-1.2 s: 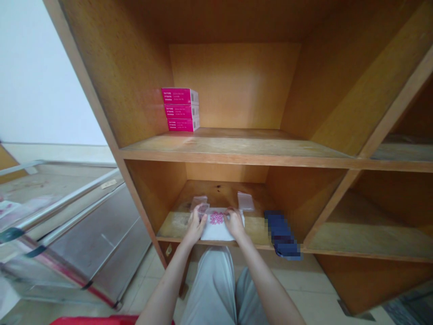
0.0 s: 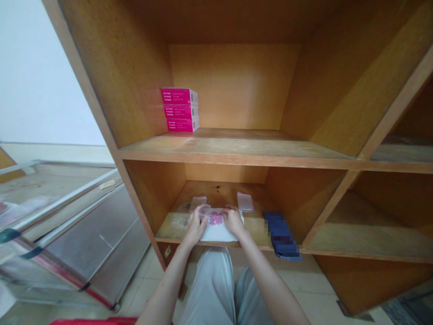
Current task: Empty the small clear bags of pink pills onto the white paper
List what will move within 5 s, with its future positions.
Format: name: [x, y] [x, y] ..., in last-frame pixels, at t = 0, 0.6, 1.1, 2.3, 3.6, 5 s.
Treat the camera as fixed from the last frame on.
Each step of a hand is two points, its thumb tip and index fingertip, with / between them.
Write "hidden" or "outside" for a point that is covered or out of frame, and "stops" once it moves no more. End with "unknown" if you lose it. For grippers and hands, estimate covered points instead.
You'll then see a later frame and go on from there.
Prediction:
small clear zip bag: [204, 214] [203, 213] [204, 213] [213, 216] [218, 220] [217, 224]
left hand: [206, 217]/[203, 206] [206, 217]/[203, 206] [206, 217]/[204, 206] [209, 207]/[211, 207] [212, 215]/[211, 216] [217, 220]/[218, 220]
right hand: [225, 213]/[220, 214] [226, 211]/[222, 212] [211, 206]/[209, 205] [223, 209]/[222, 210] [226, 214]/[226, 217] [220, 220]/[220, 219]

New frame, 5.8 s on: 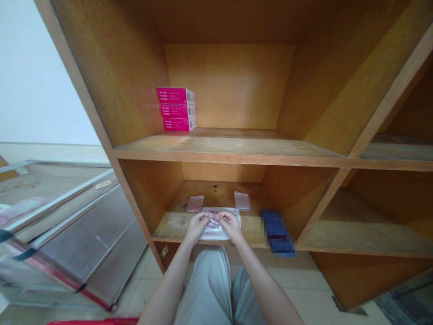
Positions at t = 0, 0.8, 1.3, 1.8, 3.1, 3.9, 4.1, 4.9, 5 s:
small clear zip bag: [213, 222] [213, 221] [215, 218] [196, 199] hidden [197, 202] stops
left hand: [211, 218]/[212, 218] [207, 213]/[208, 213] [210, 218]/[205, 211] [193, 200]/[194, 194] unknown
right hand: [218, 217]/[217, 218] [220, 214]/[217, 215] [224, 212]/[220, 210] [225, 211]/[221, 206] [224, 212]/[220, 209] stops

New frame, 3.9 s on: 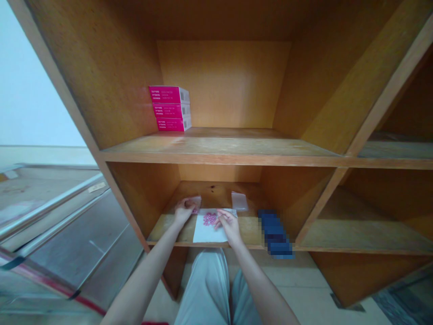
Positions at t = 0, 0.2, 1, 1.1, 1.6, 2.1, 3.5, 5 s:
small clear zip bag: [239, 201] [239, 201] [239, 201] [239, 201] [239, 201] [238, 198] [218, 206] [214, 218]
left hand: [196, 205]/[192, 201] [201, 212]/[193, 200] [198, 211]/[197, 202] [198, 211]/[197, 203] [197, 211]/[197, 202] [197, 211]/[198, 203] [196, 207]/[194, 200] [212, 211]/[215, 213]

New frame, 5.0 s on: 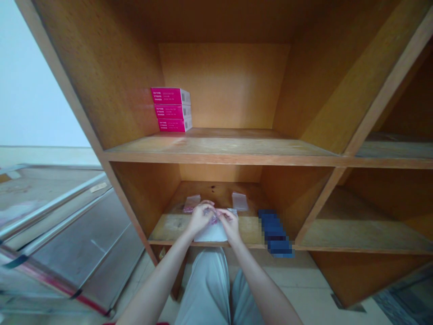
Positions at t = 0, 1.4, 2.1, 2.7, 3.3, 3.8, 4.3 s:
small clear zip bag: [214, 217] [216, 217] [213, 217] [204, 211] [198, 214] stops
left hand: [213, 211]/[216, 212] [216, 214]/[215, 218] [213, 224]/[220, 208] [209, 215]/[209, 206] [202, 216]/[199, 208] stops

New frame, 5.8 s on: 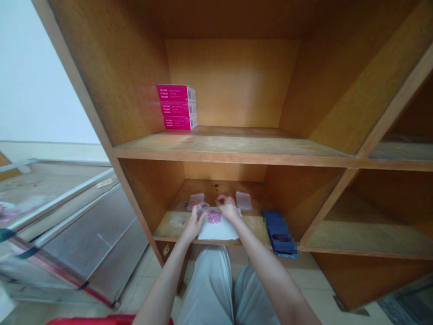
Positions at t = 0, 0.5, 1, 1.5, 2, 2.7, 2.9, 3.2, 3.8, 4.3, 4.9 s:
right hand: [219, 201]/[216, 203] [216, 199]/[211, 199] [224, 211]/[219, 212] [218, 202]/[216, 203] [221, 207]/[216, 208] [219, 203]/[217, 203] [212, 202]/[210, 204] [223, 210]/[219, 209] [223, 215]/[220, 216] [215, 203]/[213, 203] [221, 213]/[218, 213]

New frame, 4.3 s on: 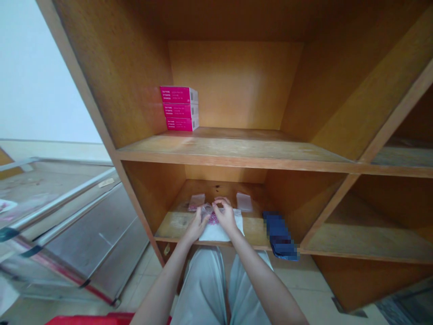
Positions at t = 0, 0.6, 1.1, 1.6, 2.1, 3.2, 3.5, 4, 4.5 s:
right hand: [216, 205]/[214, 205] [221, 214]/[218, 214] [223, 204]/[220, 204] [220, 205]/[217, 206] [221, 212]/[218, 213] [220, 213]/[218, 214] [220, 213]/[218, 215] [220, 213]/[218, 214] [221, 207]/[219, 208]

